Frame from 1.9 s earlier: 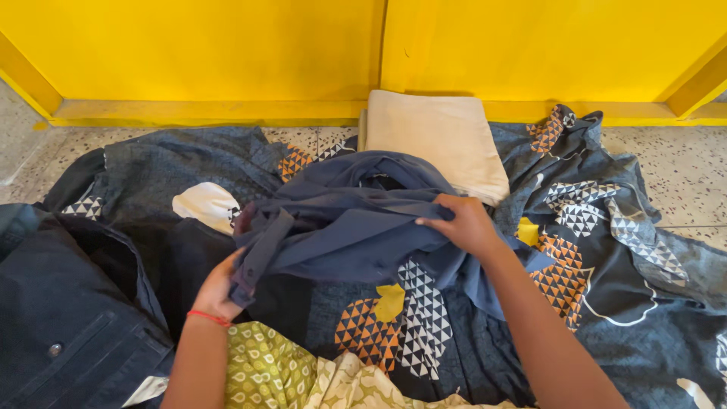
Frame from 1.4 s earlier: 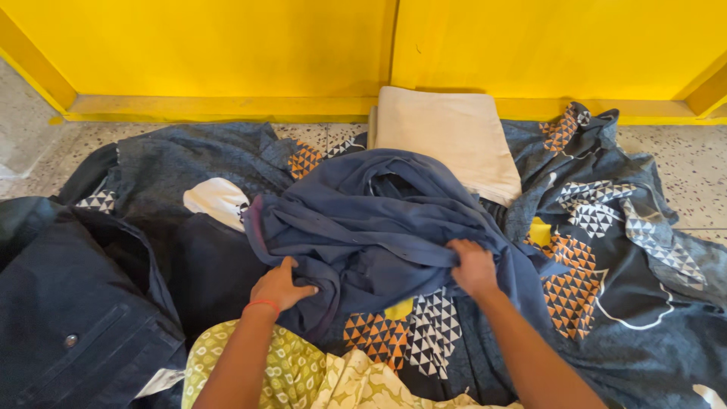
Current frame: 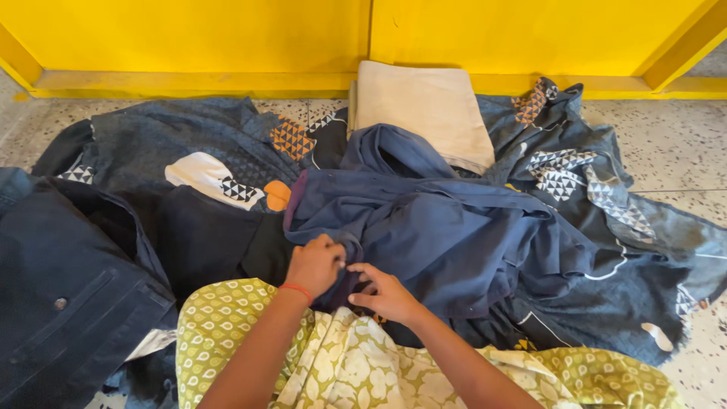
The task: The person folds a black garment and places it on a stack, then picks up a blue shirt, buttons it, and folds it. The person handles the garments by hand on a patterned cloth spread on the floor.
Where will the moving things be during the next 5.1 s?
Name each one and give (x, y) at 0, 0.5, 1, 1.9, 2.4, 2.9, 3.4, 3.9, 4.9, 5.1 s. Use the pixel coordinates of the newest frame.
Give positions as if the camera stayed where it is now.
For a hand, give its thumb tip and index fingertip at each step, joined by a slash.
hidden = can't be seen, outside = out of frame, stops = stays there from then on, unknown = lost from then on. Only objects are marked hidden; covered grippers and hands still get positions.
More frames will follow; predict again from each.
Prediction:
blue shirt with purple-lined collar: (426, 233) (424, 233) (421, 228) (417, 221) (413, 221) (423, 221) (425, 219) (413, 213) stops
left hand: (339, 266)/(339, 261) (307, 229)/(307, 231) (304, 225)/(304, 224) (326, 254)/(322, 223) (314, 238)/(308, 235) (308, 221)/(305, 222) (311, 218)/(308, 214) (311, 212)/(300, 204) (309, 210)/(292, 210) (311, 210)/(293, 211)
right hand: (352, 297)/(353, 271) (319, 289)/(344, 268) (342, 254)/(345, 254) (341, 249)/(337, 242) (318, 235)/(319, 231) (309, 181)/(314, 170) (321, 198)/(324, 194) (318, 209)/(320, 202) (321, 213)/(317, 208) (319, 213)/(319, 209)

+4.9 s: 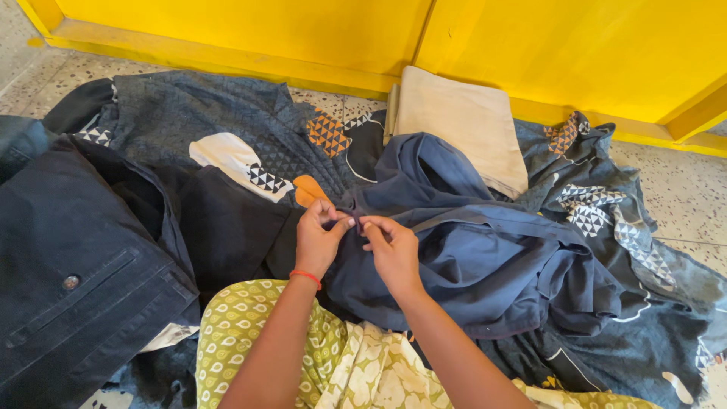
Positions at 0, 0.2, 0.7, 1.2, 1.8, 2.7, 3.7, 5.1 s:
left hand: (351, 221)/(334, 218) (354, 221)/(336, 220) (355, 223)/(339, 222) (358, 225)/(343, 224) (355, 224)/(337, 223) (357, 225)/(347, 221) (360, 225)/(352, 215) (363, 226)/(352, 217)

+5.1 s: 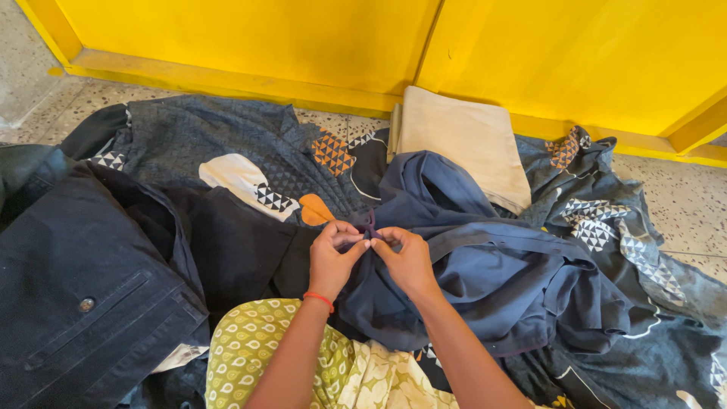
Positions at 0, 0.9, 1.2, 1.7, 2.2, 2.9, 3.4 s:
right hand: (376, 240)/(377, 236) (373, 245)/(372, 240) (380, 241)/(376, 243) (373, 250)/(377, 246) (366, 252)/(371, 249) (367, 253)/(373, 253) (383, 249)/(381, 252)

